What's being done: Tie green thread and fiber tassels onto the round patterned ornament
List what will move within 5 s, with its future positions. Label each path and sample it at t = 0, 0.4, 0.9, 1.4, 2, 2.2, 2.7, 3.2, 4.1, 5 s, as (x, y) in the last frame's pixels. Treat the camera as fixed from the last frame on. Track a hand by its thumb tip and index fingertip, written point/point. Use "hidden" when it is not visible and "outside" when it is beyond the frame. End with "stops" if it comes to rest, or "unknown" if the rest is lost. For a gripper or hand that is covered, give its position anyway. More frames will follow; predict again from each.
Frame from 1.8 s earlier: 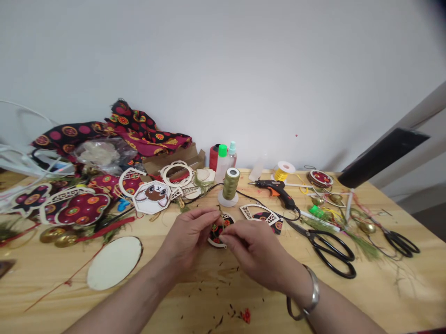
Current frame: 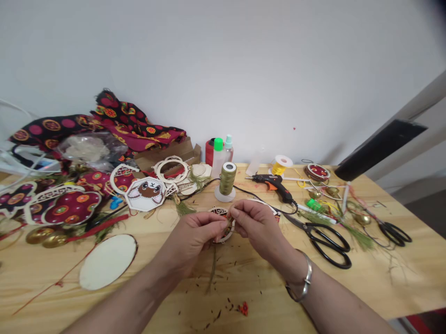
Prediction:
green thread tassel: (217, 243) (216, 243) (215, 245) (215, 246) (215, 246) (215, 246) (215, 244) (214, 246) (236, 226) (237, 219)
left hand: (230, 223)/(228, 232) (227, 220)/(228, 226) (227, 220)/(227, 225) (227, 221)/(229, 224) (230, 222)/(229, 229) (229, 221)/(230, 228) (225, 216)/(223, 228) (229, 223)/(230, 229) (225, 220)/(226, 222) (228, 230)/(232, 241)
right hand: (228, 210)/(232, 220) (231, 204)/(222, 223) (225, 216)/(225, 222) (226, 215)/(229, 220) (227, 216)/(232, 221) (227, 215)/(231, 225) (226, 214)/(227, 222) (226, 217)/(230, 222) (246, 196)/(247, 204) (241, 201)/(247, 212)

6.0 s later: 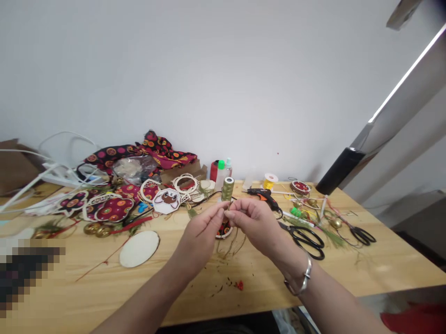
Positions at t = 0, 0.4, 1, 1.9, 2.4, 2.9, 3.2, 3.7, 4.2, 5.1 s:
green thread tassel: (227, 223) (228, 215) (226, 213) (225, 213) (223, 210) (218, 213) (221, 208) (224, 212) stops
left hand: (226, 210)/(233, 202) (230, 208)/(234, 207) (227, 211)/(228, 214) (227, 213)/(227, 216) (223, 208)/(223, 211) (220, 206)/(217, 212) (223, 207)/(221, 211) (226, 213)/(229, 215) stops
right hand: (227, 214)/(232, 222) (227, 207)/(230, 212) (224, 208)/(228, 213) (225, 210)/(228, 214) (233, 209)/(229, 212) (217, 239)/(217, 244) (230, 206)/(229, 206) (225, 207)/(227, 215) stops

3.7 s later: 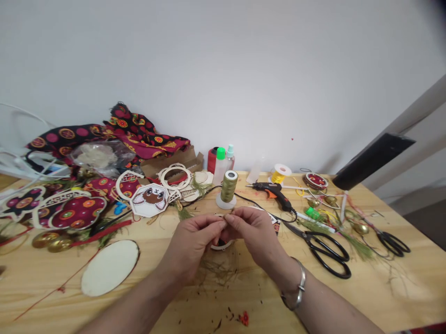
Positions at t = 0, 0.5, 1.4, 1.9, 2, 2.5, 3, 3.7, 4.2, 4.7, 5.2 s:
green thread tassel: (224, 223) (227, 223) (228, 222) (226, 222) (227, 223) (231, 223) (230, 223) (230, 224) (231, 224) (235, 223) (236, 226)
left hand: (227, 223)/(229, 225) (230, 224)/(231, 228) (229, 224)/(231, 227) (229, 223)/(231, 225) (229, 223)/(232, 226) (230, 225)/(231, 233) (229, 225)/(229, 235) (227, 230)/(224, 234) (229, 232)/(226, 239) (230, 232)/(236, 233) (227, 237)/(235, 228)
right hand: (224, 216)/(227, 226) (229, 216)/(232, 228) (229, 215)/(228, 227) (226, 219)/(230, 223) (227, 219)/(231, 224) (231, 218)/(235, 224) (233, 219)/(231, 224) (231, 220)/(233, 225) (231, 220)/(233, 224) (234, 215)/(235, 220) (235, 214)/(238, 219)

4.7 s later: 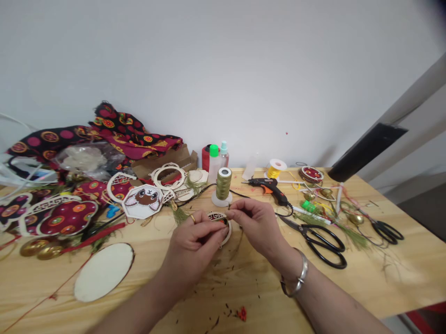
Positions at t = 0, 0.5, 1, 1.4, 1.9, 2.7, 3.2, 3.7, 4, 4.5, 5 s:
green thread tassel: (229, 221) (230, 224) (235, 212) (231, 216) (221, 221) stops
left hand: (224, 230)/(230, 231) (221, 235)/(229, 226) (203, 213)/(204, 217) (184, 200)/(183, 217) (217, 220)/(213, 195) (223, 226)/(230, 216) (225, 226)/(226, 223) (222, 225)/(229, 221) (222, 225)/(226, 221) (223, 226)/(223, 225) (223, 228)/(224, 227)
right hand: (228, 213)/(229, 218) (229, 212)/(232, 217) (236, 203)/(241, 209) (229, 213)/(233, 217) (225, 219)/(226, 224) (223, 220)/(223, 226) (223, 219)/(224, 224) (222, 219)/(223, 225) (222, 221)/(224, 226) (221, 222)/(223, 226) (219, 223)/(225, 224)

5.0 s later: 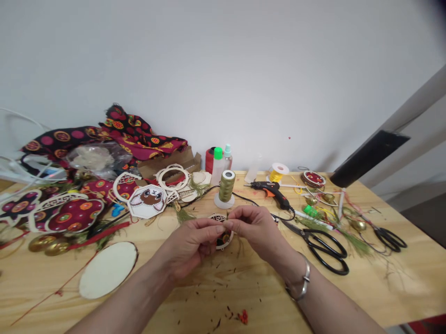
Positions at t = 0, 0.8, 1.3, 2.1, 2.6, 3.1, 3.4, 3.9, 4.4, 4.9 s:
green thread tassel: (224, 224) (220, 218) (212, 225) (223, 218) (224, 220) (228, 220) (229, 220) stops
left hand: (227, 229)/(227, 229) (222, 220)/(220, 221) (216, 212)/(214, 214) (225, 221)/(227, 224) (225, 226)/(230, 227) (229, 226)/(231, 227) (229, 227)/(232, 229) (230, 229)/(231, 233) (230, 229)/(231, 236) (230, 230)/(231, 239)
right hand: (223, 225)/(229, 226) (227, 218)/(227, 229) (218, 248)/(217, 253) (222, 221)/(219, 218) (223, 218)/(223, 224) (227, 218)/(228, 225) (227, 219)/(228, 226) (228, 219)/(229, 224) (231, 219)/(232, 226) (228, 219)/(233, 224)

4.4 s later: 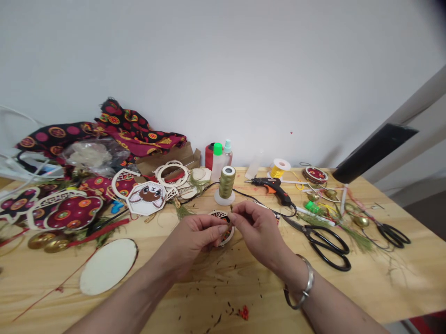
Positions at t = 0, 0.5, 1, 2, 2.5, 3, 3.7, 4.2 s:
left hand: (230, 226)/(231, 233) (230, 227)/(231, 235) (230, 227)/(230, 236) (233, 238)/(234, 245) (231, 235)/(238, 243) (221, 221)/(219, 229) (181, 190)/(178, 181) (228, 230)/(232, 205)
right hand: (231, 215)/(232, 222) (228, 216)/(233, 221) (231, 217)/(231, 221) (234, 212)/(236, 217) (233, 208)/(239, 213) (233, 209)/(239, 214) (232, 211)/(239, 216) (228, 219)/(233, 224)

